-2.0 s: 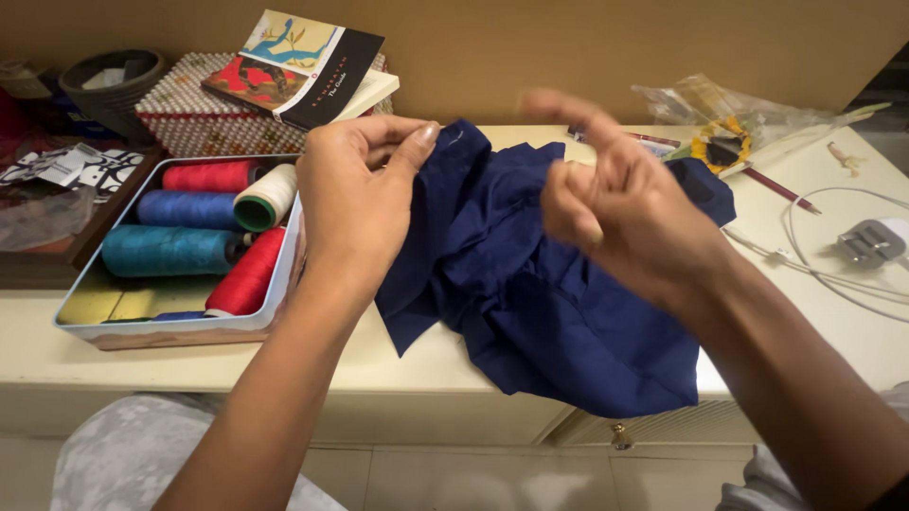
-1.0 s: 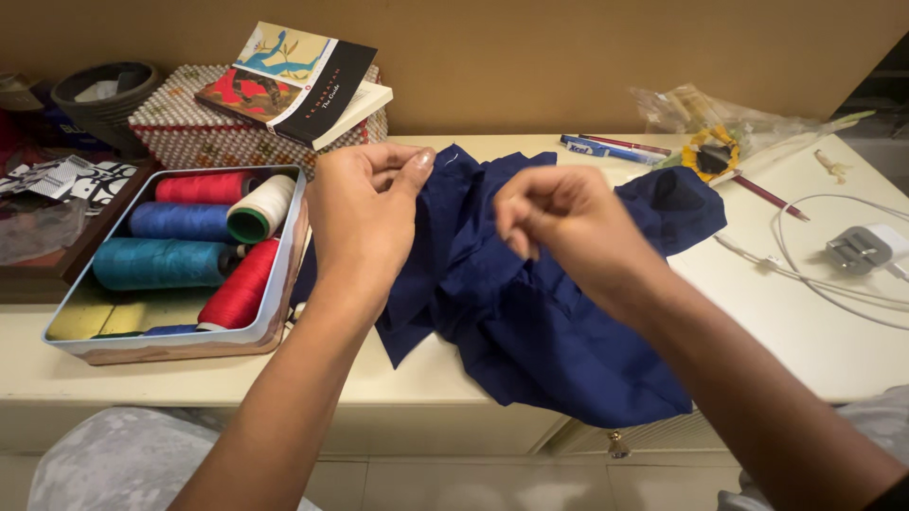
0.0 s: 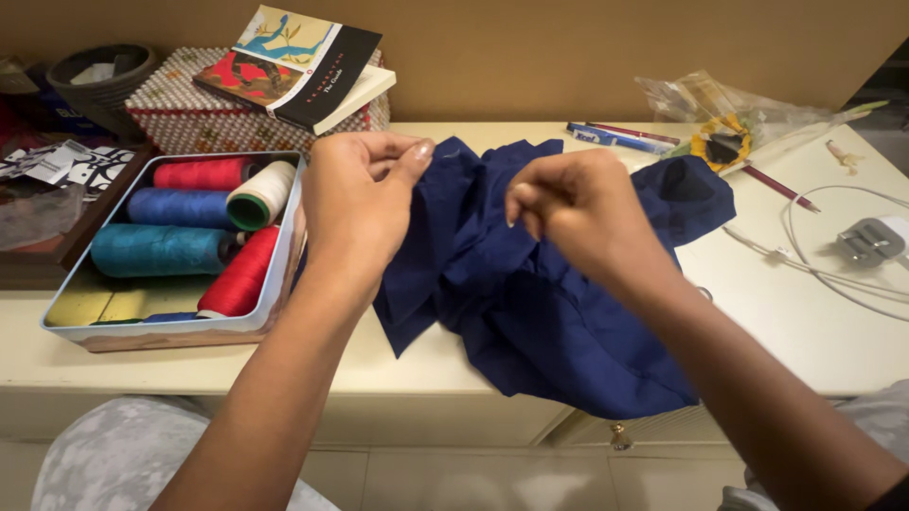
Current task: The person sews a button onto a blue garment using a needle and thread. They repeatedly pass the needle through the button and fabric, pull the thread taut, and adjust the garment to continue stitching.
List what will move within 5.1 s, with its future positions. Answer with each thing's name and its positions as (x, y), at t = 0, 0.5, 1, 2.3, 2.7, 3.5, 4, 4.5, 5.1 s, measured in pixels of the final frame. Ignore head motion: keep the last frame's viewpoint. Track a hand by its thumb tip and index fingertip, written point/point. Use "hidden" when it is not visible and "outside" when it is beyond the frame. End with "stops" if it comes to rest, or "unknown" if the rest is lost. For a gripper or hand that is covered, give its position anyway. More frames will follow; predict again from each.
sewing needle with thread: hidden (550, 181) (567, 206) (481, 198) (492, 185) (483, 192) (502, 200) (512, 211) (503, 221)
left hand: (429, 147)/(431, 149) (448, 152)/(444, 158) (441, 165)/(435, 168) (452, 169)/(453, 178) (455, 168)/(451, 177) (461, 168)/(454, 174) (486, 198)/(467, 173) (499, 202)/(473, 184) (487, 206)/(481, 186)
right hand: (522, 193)/(516, 220) (558, 212)/(569, 202) (576, 203)/(559, 215) (501, 212)/(497, 198) (516, 184)/(510, 173) (501, 195)/(496, 187) (501, 207)/(514, 188) (521, 216)/(520, 178) (511, 223)/(507, 215)

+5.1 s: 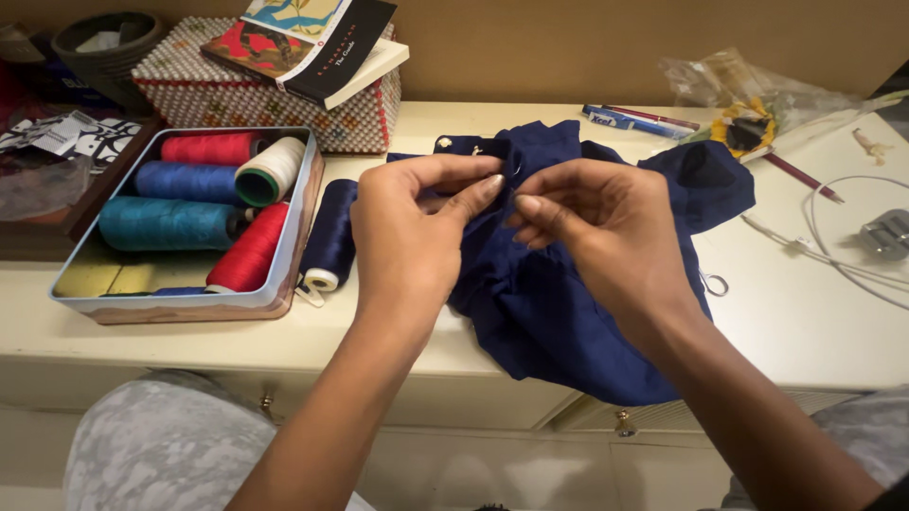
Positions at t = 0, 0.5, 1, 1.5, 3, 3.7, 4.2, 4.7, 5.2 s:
sewing needle with thread: (514, 199) (513, 199) (526, 190) (531, 188) (527, 198) (526, 210) (529, 207) (531, 205) (515, 210)
small metallic button: (487, 173) (494, 177) (502, 181) (507, 189) (503, 193) (509, 203) (510, 199) (510, 200) (504, 194)
left hand: (498, 183)/(493, 163) (497, 185)/(489, 172) (481, 180)/(444, 120) (491, 192)/(435, 134) (485, 193)/(425, 147) (483, 205)/(433, 151) (488, 200)/(430, 149) (485, 199)/(436, 142) (496, 199)/(432, 158)
right hand: (523, 201)/(519, 193) (525, 211)/(521, 205) (531, 199)/(526, 197) (556, 188)/(537, 171) (533, 206)/(524, 202) (521, 213)/(528, 185) (529, 218)/(534, 184) (531, 214)/(544, 175) (524, 223)/(529, 203)

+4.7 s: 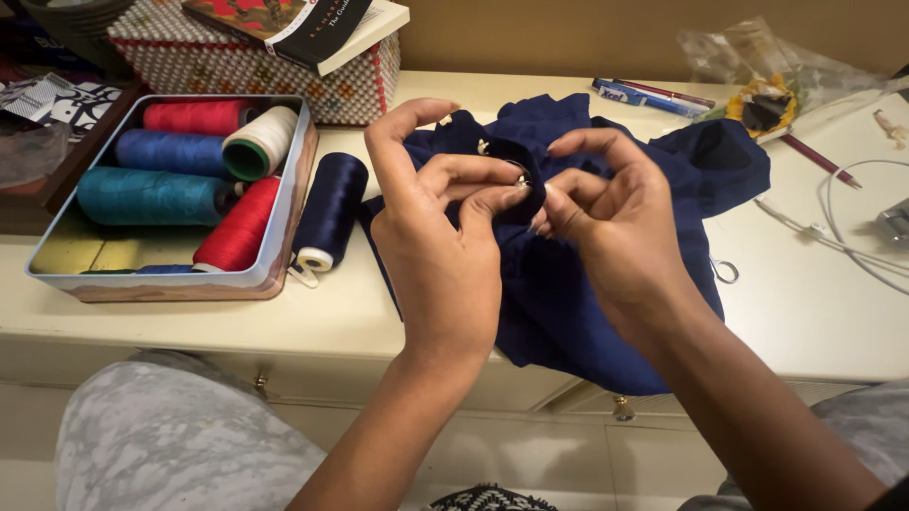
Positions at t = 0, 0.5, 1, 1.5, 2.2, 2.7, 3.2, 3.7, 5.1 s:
sewing needle with thread: (543, 186) (526, 191) (524, 212) (521, 205) (508, 151) (513, 157) (524, 161) (537, 154) (526, 171)
small metallic button: (523, 179) (516, 172) (514, 181) (510, 182) (504, 167) (510, 174) (520, 174) (534, 168) (532, 188)
left hand: (495, 177)/(446, 113) (507, 178)/(440, 132) (509, 190)/(445, 144) (508, 186)/(447, 143) (498, 172)/(439, 128) (491, 178)/(445, 127) (492, 174)/(444, 127) (502, 166)/(459, 109) (515, 187)/(471, 140)
right hand: (542, 196)/(557, 154) (535, 205)/(541, 183) (530, 223)/(537, 189) (531, 217)/(533, 206) (522, 205)/(522, 191) (530, 196)/(528, 191) (532, 198)/(528, 194) (542, 187)/(541, 181) (546, 206)/(576, 146)

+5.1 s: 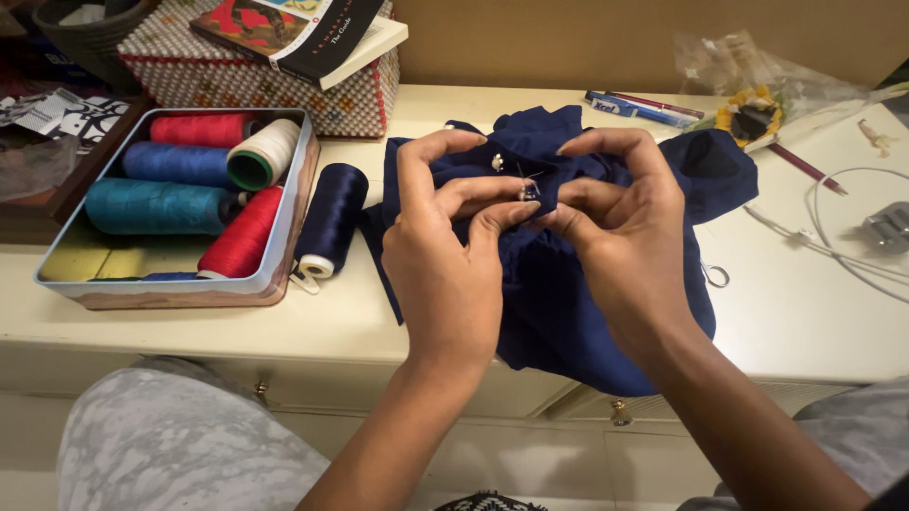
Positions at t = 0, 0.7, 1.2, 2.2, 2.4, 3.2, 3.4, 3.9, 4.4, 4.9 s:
navy blue garment: (554, 258) (561, 254) (580, 235) (552, 337) (550, 351) (531, 345) (524, 328) (518, 306) (568, 289) (580, 322)
sewing needle with thread: (523, 175) (498, 172) (492, 104) (631, 153) (700, 155) (850, 187) (851, 178) (855, 130) (819, 86) (613, 57)
left hand: (512, 190)/(468, 145) (504, 201)/(449, 140) (484, 130)/(450, 29) (439, 285)/(439, 265) (436, 295)/(430, 274) (340, 295)/(327, 283) (309, 299)/(295, 289) (294, 251)/(277, 233) (328, 185)/(317, 144) (386, 208)/(393, 172)
right hand: (542, 209)/(571, 150) (547, 168)/(519, 166) (506, 95)/(507, 93) (643, 143)/(629, 169) (717, 146)/(682, 159) (878, 197)/(857, 189) (872, 190)/(861, 180) (858, 128)/(848, 147) (843, 97)/(833, 83) (638, 62)/(628, 24)

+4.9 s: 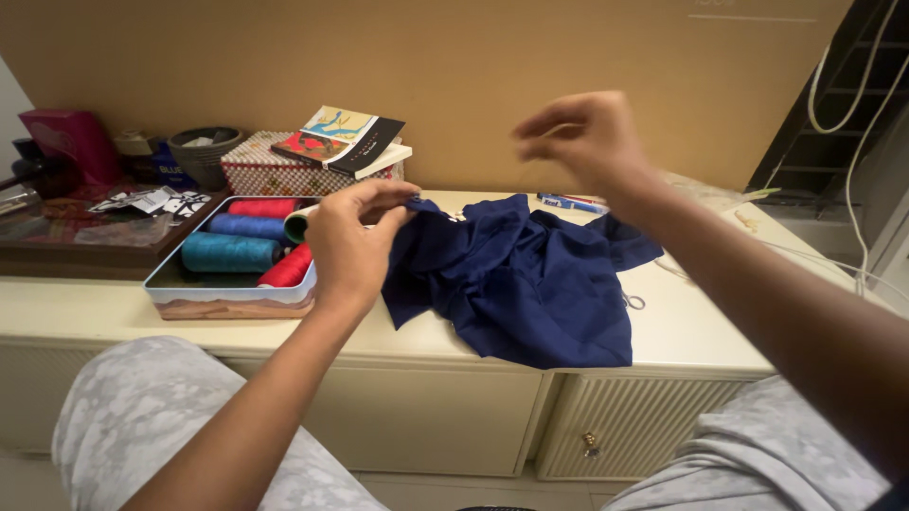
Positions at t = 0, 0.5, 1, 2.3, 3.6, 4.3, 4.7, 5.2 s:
navy blue garment: (514, 280) (513, 287) (513, 288) (505, 289) (511, 294) (508, 293) (505, 293) (500, 293)
sewing needle with thread: (517, 145) (453, 202) (448, 204) (441, 195) hidden (457, 212) (445, 215) (435, 225)
left hand: (404, 209)/(409, 190) (418, 214)/(426, 197) (432, 216)/(433, 201) (434, 202)/(430, 207) (446, 211)/(439, 217) (431, 215)/(424, 223) (420, 214)/(410, 226) (428, 218)/(424, 231)
right hand: (528, 146)/(521, 131) (471, 200)/(459, 193) (472, 203)/(456, 195) (450, 192)/(450, 185) (454, 229)/(454, 230) (463, 210)/(458, 203) (446, 225)/(451, 211) (437, 234)/(453, 240)

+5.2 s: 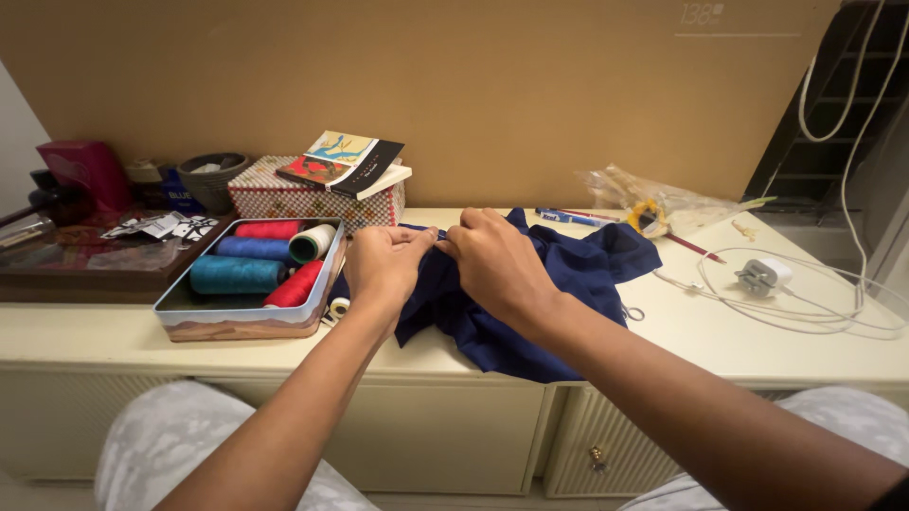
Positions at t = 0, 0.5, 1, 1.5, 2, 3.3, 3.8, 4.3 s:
navy blue garment: (504, 304) (503, 303) (509, 293) (510, 292) (515, 292) (515, 282) (546, 299) (539, 345)
sewing needle with thread: (440, 238) (455, 218) (470, 198) (606, 147) (685, 157) (730, 161) (668, 91) (576, 172)
left hand: (433, 232)/(430, 244) (433, 222)/(426, 233) (427, 222)/(414, 231) (411, 226)/(403, 239) (386, 233)/(382, 247) (396, 201)/(390, 211) (455, 160)/(477, 173) (450, 204)/(475, 211)
right hand: (443, 247)/(458, 252) (451, 232)/(464, 235) (491, 163)/(474, 175) (614, 146)/(610, 151) (708, 172)/(706, 166) (743, 161)/(730, 173) (675, 99)/(648, 125) (595, 186)/(571, 186)

